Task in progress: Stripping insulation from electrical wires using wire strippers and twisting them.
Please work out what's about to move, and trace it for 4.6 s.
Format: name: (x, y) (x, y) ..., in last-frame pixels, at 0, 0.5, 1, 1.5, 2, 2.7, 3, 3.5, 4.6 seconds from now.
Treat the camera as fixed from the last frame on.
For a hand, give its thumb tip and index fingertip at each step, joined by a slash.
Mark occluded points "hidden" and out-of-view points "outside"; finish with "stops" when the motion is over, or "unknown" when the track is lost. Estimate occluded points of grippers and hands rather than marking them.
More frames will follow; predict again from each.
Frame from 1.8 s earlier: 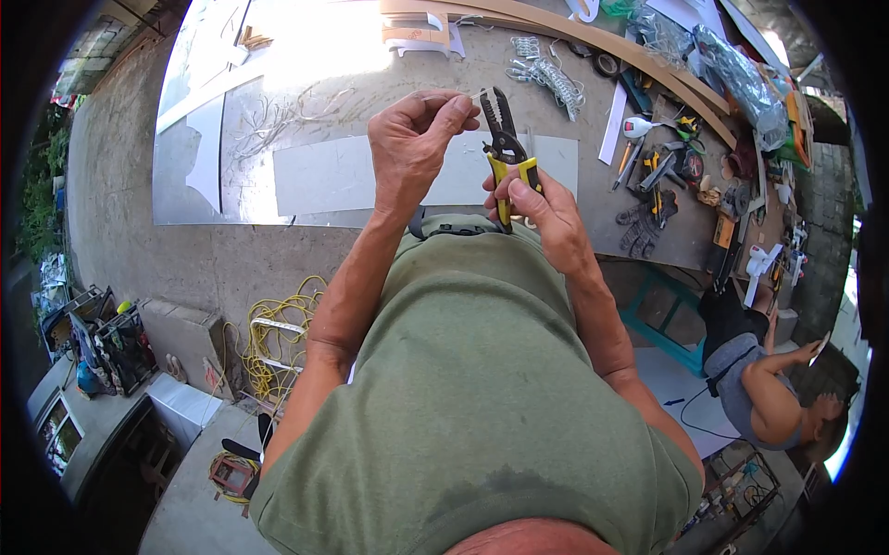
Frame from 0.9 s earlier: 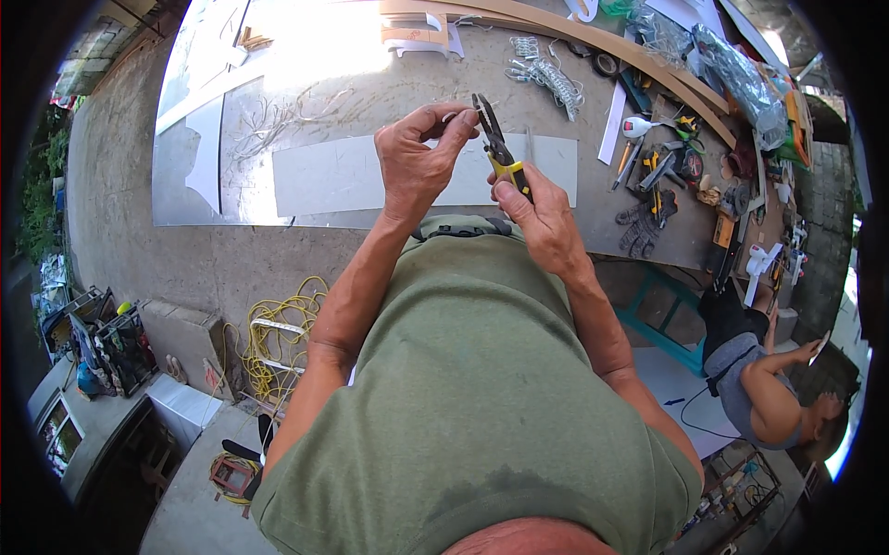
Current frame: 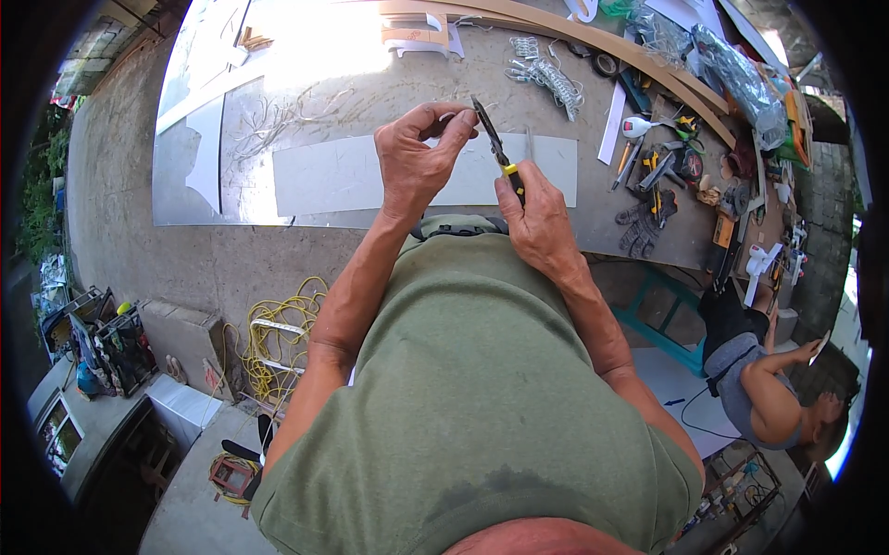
yellow-handled wire strippers: (503, 160) (495, 162) (524, 139) (511, 128) (509, 128) (532, 110) (543, 112) (520, 142) (496, 159)
short white wire pieces: (472, 112) (468, 128) (453, 129) (461, 144) (471, 152) (492, 165) (495, 164) (451, 127) (463, 128)
left hand: (469, 118)/(467, 110) (463, 119)/(472, 127) (447, 119)/(461, 131) (456, 136)/(466, 168) (469, 135)/(468, 141) (488, 170)/(484, 161) (489, 166)/(488, 162) (449, 126)/(446, 122) (464, 119)/(459, 123)
right hand: (497, 184)/(512, 186) (496, 196)/(496, 197) (531, 168)/(508, 181) (480, 178)/(492, 148) (494, 170)/(494, 158) (504, 158)/(502, 159) (510, 166)/(508, 170) (523, 171)/(504, 174) (495, 190)/(500, 186)

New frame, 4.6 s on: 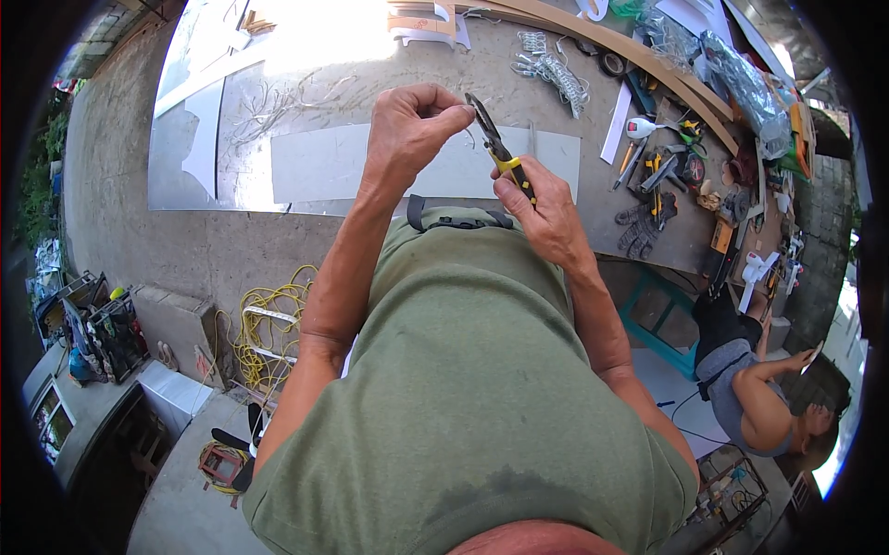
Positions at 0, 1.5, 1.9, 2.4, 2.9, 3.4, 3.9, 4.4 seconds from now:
yellow-handled wire strippers: (500, 153) (512, 146) (531, 142) (527, 159) stops
short white wire pieces: (468, 119) (480, 121) (423, 109) (347, 124) (353, 100) (389, 87) (379, 96) (330, 125)
left hand: (469, 110)/(464, 114) (473, 114)/(489, 117) (424, 105)/(441, 94) (354, 122)/(359, 121) (350, 95)/(352, 92) (383, 83)/(392, 81) (370, 89)/(382, 89) (299, 104)/(304, 97)
right hand: (498, 183)/(503, 180) (522, 175)/(504, 187) (523, 162)/(533, 160) (521, 181)/(534, 171) stops

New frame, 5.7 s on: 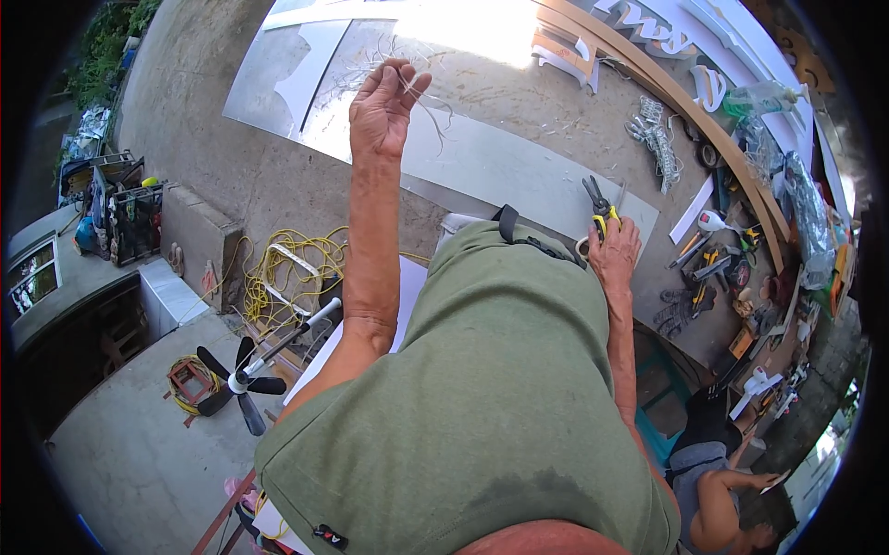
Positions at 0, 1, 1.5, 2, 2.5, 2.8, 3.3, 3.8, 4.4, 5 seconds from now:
short white wire pieces: (421, 103) (527, 144) (519, 140) (390, 93) hidden hidden hidden hidden hidden hidden
thin single wire strand: hidden hidden hidden hidden hidden hidden hidden hidden (469, 171) (349, 209)
left hand: (386, 72)/(391, 64) (509, 101)/(520, 93) (504, 105)/(510, 95) (361, 84)/(355, 84) (384, 95)/(378, 88) (472, 116)/(476, 116) (505, 146)/(507, 148) (563, 153)/(567, 137) (447, 133)/(465, 131) (306, 165)/(309, 166)
right hand: (591, 230)/(608, 223) (551, 187)/(533, 189) (536, 199)/(528, 188) (594, 201)/(591, 196) (650, 202)/(649, 201) (683, 182)/(683, 179) (674, 157)/(676, 158) (706, 155)/(706, 150) (489, 183)/(483, 193) (375, 217)/(378, 230)

